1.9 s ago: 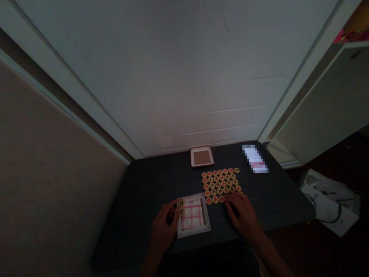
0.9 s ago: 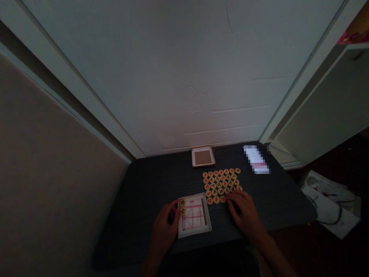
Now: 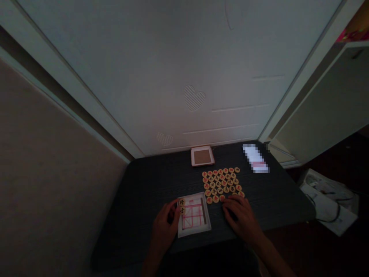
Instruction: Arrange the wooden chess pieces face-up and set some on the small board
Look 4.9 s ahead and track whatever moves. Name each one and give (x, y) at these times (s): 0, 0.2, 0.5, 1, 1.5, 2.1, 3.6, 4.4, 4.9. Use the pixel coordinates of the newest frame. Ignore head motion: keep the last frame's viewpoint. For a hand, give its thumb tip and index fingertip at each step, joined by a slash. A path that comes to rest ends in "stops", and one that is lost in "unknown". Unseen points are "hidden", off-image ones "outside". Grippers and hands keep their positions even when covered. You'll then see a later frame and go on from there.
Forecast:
round wooden chess piece, black character: (220, 190) (220, 190) (220, 190) (220, 190) (220, 190) (220, 192) (224, 208) (206, 213) (204, 213)
left hand: (180, 208)/(179, 200) (180, 208)/(179, 200) (180, 208)/(179, 200) (180, 209)/(179, 200) (180, 208)/(179, 200) (179, 209)/(179, 201) (180, 209)/(179, 201) (204, 217)/(203, 207) (203, 211)/(205, 210)
right hand: (227, 211)/(222, 206) (228, 210)/(222, 205) (231, 209)/(225, 204) (232, 209)/(227, 203) (227, 205)/(221, 200) (226, 203)/(219, 198) (229, 218)/(225, 211) (211, 220)/(206, 212) (205, 219)/(202, 209)

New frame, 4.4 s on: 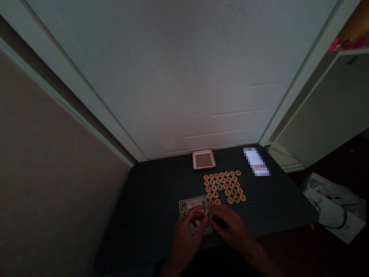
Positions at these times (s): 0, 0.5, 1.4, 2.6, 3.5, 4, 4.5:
left hand: (206, 218)/(205, 209) (205, 213)/(207, 212) (205, 216)/(208, 210) (208, 218)/(208, 209) (205, 209)/(207, 208) (207, 217)/(208, 207) (210, 220)/(212, 211)
right hand: (213, 222)/(208, 214) (207, 221)/(204, 211) (209, 218)/(206, 211) (212, 215)/(208, 210) (210, 216)/(207, 211) (211, 215)/(208, 210) (211, 213)/(210, 213)

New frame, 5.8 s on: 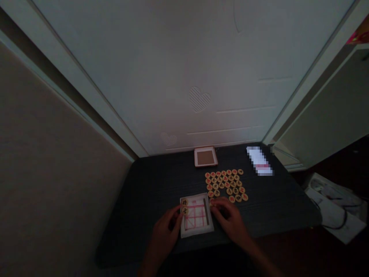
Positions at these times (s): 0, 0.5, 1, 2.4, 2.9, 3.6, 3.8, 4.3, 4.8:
round wooden chess piece, black character: (212, 205) (196, 208) (186, 205) (187, 203) (192, 199) stops
round wooden chess piece, black character: (238, 198) (238, 198) (238, 198) (238, 198) (238, 198) (238, 198) (238, 200) (238, 208) (238, 209)
left hand: (181, 214)/(183, 207) (182, 214)/(184, 207) (180, 215)/(184, 208) (181, 213)/(183, 205) (184, 207)/(182, 198) (184, 207)/(180, 197) (183, 206)/(179, 198) stops
right hand: (214, 209)/(211, 206) (201, 209)/(200, 209) (193, 206)/(187, 204) (196, 206)/(191, 205) (226, 213)/(220, 210) (242, 211)/(236, 205) (243, 214)/(237, 207) (241, 215)/(238, 208) (241, 217)/(238, 209)

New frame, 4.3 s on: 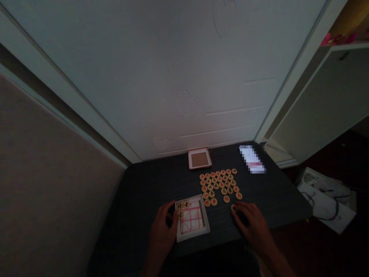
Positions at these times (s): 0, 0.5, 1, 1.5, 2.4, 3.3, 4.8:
round wooden chess piece, black character: (234, 208) (233, 209) (230, 208) (214, 214) (207, 212) (206, 218) (210, 215)
left hand: (177, 210)/(175, 202) (175, 210)/(174, 202) (175, 205)/(174, 199) (205, 216)/(204, 210) (207, 217)/(206, 209) (205, 214)/(207, 215) (209, 220)/(211, 213)
right hand: (236, 215)/(233, 208) (236, 216)/(233, 209) (232, 216)/(229, 208) (219, 222)/(214, 211) (209, 218)/(206, 209) (206, 224)/(202, 214) (213, 212)/(212, 214)

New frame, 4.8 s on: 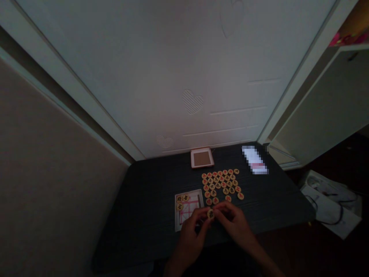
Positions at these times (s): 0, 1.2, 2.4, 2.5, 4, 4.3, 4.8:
round wooden chess piece, black character: (211, 214) (207, 215) (199, 214) (196, 216) (180, 215) stops
left hand: (210, 219)/(212, 211) (206, 214)/(209, 211) (176, 216)/(178, 213) (177, 217)/(178, 214) (175, 217)/(178, 215) (174, 216)/(176, 213) (174, 216)/(176, 213)
right hand: (214, 211)/(213, 213) (209, 219)/(206, 212) (199, 215)/(201, 215) (197, 214)/(199, 214) (183, 219)/(180, 216) (186, 214)/(181, 210) (185, 216)/(180, 214)

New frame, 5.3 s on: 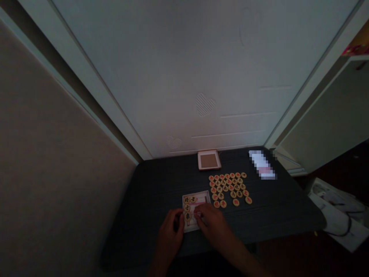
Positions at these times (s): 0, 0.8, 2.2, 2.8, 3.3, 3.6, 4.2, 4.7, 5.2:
round wooden chess piece, black character: (239, 194) (241, 193) (246, 208) (237, 215) (217, 222) (219, 223) (219, 219) stops
left hand: (183, 216)/(185, 213) (185, 212)/(185, 210) (193, 215)/(195, 214) (207, 222)/(208, 221) (222, 225)/(220, 221) (219, 221)/(220, 221) (217, 223)/(219, 214) stops
right hand: (199, 217)/(194, 216) (244, 204)/(240, 198) (249, 216)/(247, 210) (239, 222)/(236, 216) (222, 233)/(218, 225) (220, 232)/(217, 223) (221, 227)/(218, 215) (222, 226)/(217, 214) (222, 225)/(217, 216)

